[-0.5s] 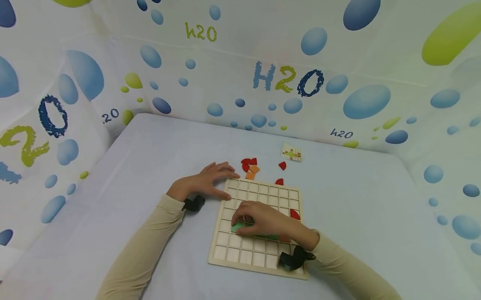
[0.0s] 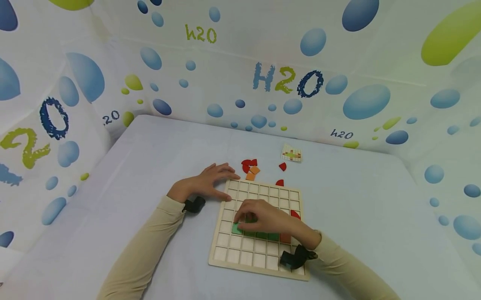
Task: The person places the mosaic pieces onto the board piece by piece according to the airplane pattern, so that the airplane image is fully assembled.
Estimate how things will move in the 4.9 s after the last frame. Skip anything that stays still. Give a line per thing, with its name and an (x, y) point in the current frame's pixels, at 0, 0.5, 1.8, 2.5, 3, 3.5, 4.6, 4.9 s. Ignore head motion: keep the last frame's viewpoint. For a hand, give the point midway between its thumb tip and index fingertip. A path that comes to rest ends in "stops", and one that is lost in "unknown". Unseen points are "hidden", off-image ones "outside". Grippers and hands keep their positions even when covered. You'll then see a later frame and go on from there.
right hand: (231, 225) (239, 207) (257, 181) (272, 182) (273, 181) (272, 177) (256, 174) (250, 172)

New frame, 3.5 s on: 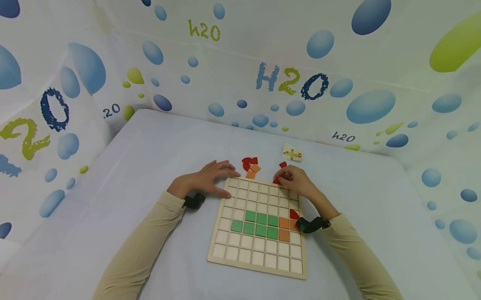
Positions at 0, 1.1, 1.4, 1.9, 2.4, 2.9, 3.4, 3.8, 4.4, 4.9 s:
orange square tile: (255, 168) (255, 168) (253, 169) (254, 170) (256, 174) (256, 178) (256, 187) (256, 195) (257, 205) (257, 208)
right hand: (271, 178) (256, 174) (250, 172) (248, 174) (250, 177) (250, 180) (250, 188) (249, 197) (250, 206) (251, 210)

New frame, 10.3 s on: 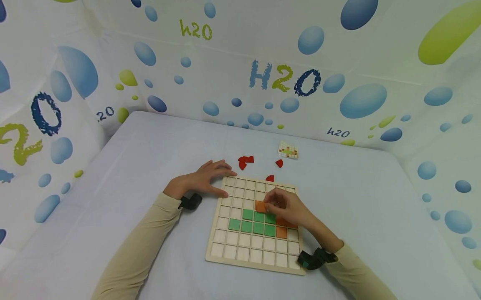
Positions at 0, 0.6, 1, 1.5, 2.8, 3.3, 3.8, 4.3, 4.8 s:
orange square tile: (261, 207) (261, 224) (259, 231) (257, 240) stops
right hand: (259, 205) (258, 221) (257, 228) (253, 238) (253, 235) (263, 220) (265, 206) (264, 192) (267, 182)

